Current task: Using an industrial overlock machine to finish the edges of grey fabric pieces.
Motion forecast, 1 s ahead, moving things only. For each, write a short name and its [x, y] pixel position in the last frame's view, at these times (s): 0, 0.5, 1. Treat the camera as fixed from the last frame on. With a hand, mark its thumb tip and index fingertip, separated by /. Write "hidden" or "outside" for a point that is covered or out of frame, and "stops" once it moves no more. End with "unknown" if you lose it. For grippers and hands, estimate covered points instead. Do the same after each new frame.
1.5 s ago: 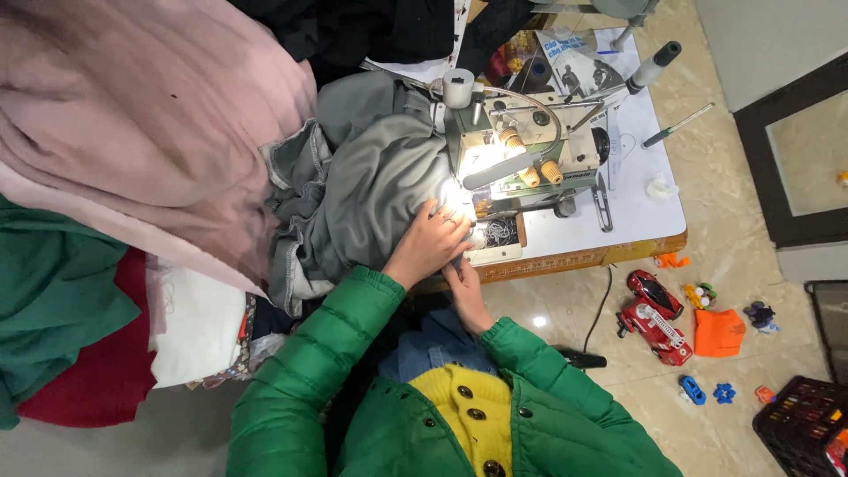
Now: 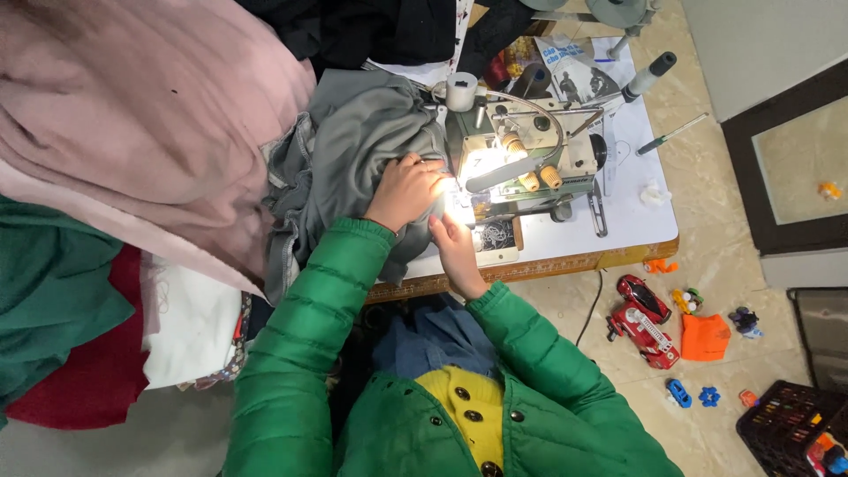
metal thread snips: [598, 209] [598, 209] [588, 194]
right hand: [435, 223]/[433, 208] [579, 215]/[589, 207] [594, 206]/[591, 205]

